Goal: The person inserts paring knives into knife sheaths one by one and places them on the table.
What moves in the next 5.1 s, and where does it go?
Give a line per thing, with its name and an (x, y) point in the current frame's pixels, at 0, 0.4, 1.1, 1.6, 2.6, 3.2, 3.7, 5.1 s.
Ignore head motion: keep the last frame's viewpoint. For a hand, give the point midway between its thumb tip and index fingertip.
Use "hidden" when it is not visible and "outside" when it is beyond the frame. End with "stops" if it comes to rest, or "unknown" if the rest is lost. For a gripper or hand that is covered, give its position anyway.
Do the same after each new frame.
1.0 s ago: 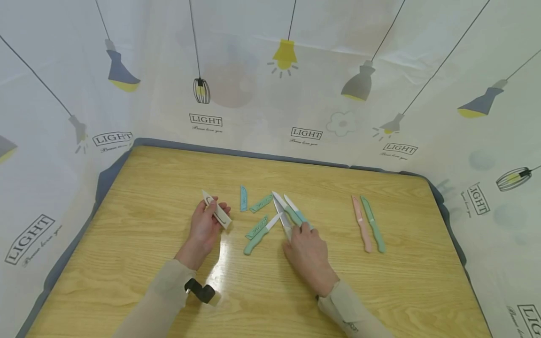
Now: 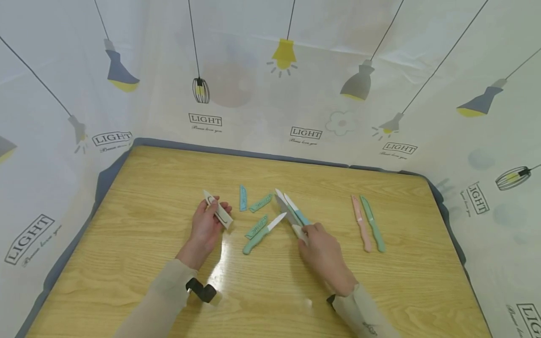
cream knife sheath: (219, 210) (218, 210) (218, 210) (219, 210) (219, 211) (219, 210) (219, 211) (235, 209)
blue paring knife: (300, 214) (300, 215) (300, 215) (299, 211) (305, 186) stops
mint green paring knife: (290, 209) (289, 210) (289, 210) (289, 209) (289, 185) stops
left hand: (219, 197) (219, 197) (218, 197) (220, 197) (219, 197) (220, 198) (220, 199) (235, 196)
right hand: (301, 232) (300, 240) (306, 238) (295, 235) (304, 190) (294, 228) (298, 234) (300, 238)

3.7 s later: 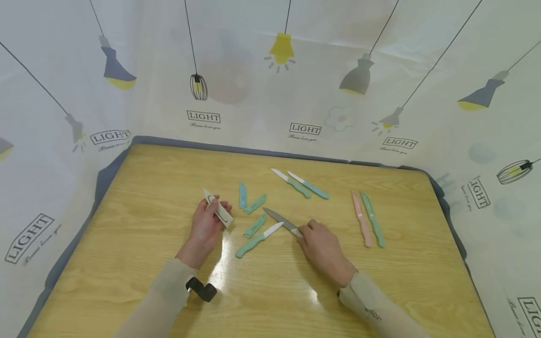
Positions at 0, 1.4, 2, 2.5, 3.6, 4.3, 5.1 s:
cream knife sheath: (219, 208) (234, 206) (237, 206) (238, 206) (244, 204) (247, 207) (253, 208)
cream-handled steel knife: (294, 230) (295, 232) (290, 242) (288, 242) (284, 234) (280, 233) (281, 232)
left hand: (220, 196) (234, 194) (235, 193) (236, 193) (243, 192) (247, 194) (253, 196)
right hand: (298, 231) (300, 235) (292, 242) (290, 242) (286, 234) stops

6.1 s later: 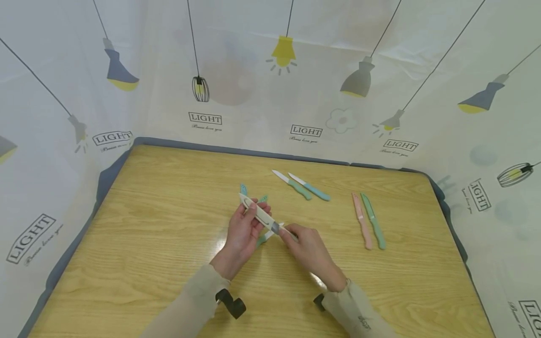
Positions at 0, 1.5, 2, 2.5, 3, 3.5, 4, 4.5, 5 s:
cream knife sheath: (258, 211) (262, 213) (302, 198) (365, 194) (380, 198) stops
cream-handled steel knife: (280, 230) (281, 229) (316, 219) (374, 215) (389, 219) stops
left hand: (257, 200) (263, 201) (241, 195) (218, 193) (209, 194) (205, 195) (210, 193) (230, 185) (243, 182)
right hand: (280, 230) (287, 231) (318, 224) (370, 217) (384, 221) (384, 224) (385, 221) (380, 215) (367, 217)

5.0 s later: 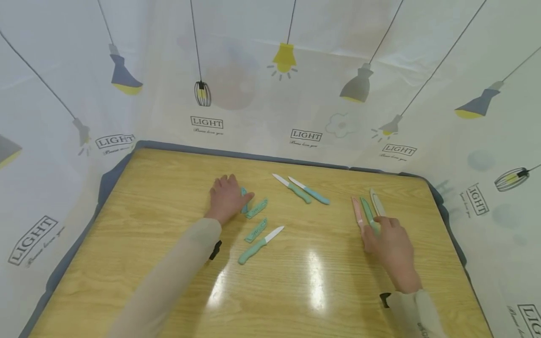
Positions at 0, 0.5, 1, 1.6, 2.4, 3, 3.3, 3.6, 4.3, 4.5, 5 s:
blue paring knife: (309, 191) (309, 191) (309, 191) (309, 191) (308, 190) (315, 191) (315, 192) (316, 194) (324, 206) (321, 210) (308, 227)
blue knife sheath: (244, 200) (241, 195) (237, 193) (228, 199) (226, 204) (228, 205) (228, 206) (229, 205) (236, 203) (239, 203) (248, 206)
left hand: (244, 185) (241, 195) (240, 192) (236, 189) (232, 194) (234, 195) (235, 195) (237, 194) (241, 194) (244, 194) (252, 196)
right hand: (367, 220) (364, 222) (357, 220) (331, 195) (312, 181) (310, 189) (312, 191) (313, 193) (321, 203) (318, 208) (307, 224)

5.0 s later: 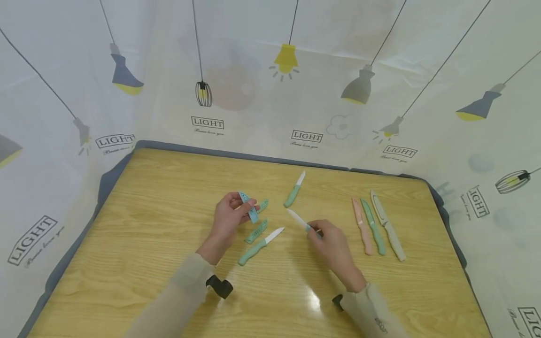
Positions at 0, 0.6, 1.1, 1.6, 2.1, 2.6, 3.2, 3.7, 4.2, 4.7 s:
blue paring knife: (309, 228) (294, 237) (288, 239) (287, 237) (284, 234) (282, 231) (279, 228) stops
blue knife sheath: (249, 207) (254, 208) (256, 208) (257, 207) (258, 208) (260, 209) stops
right hand: (307, 225) (293, 234) (286, 236) (285, 234) (283, 231) (281, 228) stops

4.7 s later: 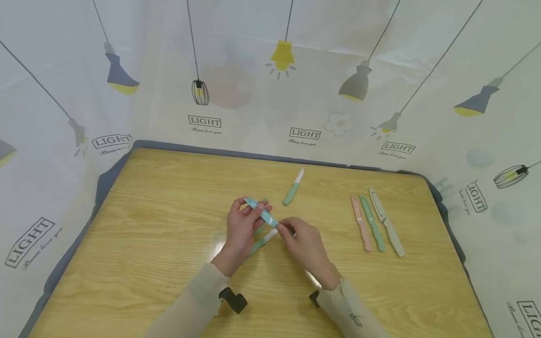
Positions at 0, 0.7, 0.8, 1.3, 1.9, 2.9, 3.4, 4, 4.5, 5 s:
blue paring knife: (276, 224) (297, 222) (304, 220) (335, 217) (347, 218) (346, 216) (346, 216) (346, 216) (346, 216) hidden
blue knife sheath: (260, 210) (281, 207) (290, 205) (326, 201) (342, 203) stops
mint green knife sheath: (265, 202) (265, 202) (265, 202) (265, 202) (265, 202) (265, 202) (258, 206) (260, 204) (251, 198) (233, 201)
left hand: (259, 200) (254, 198) (247, 197) (232, 197) (230, 197) (251, 199) (260, 197) (260, 203) (254, 193) (242, 194)
right hand: (278, 224) (299, 225) (306, 224) (332, 222) (346, 228) (344, 222) (337, 223) (336, 224) (330, 218) (318, 206)

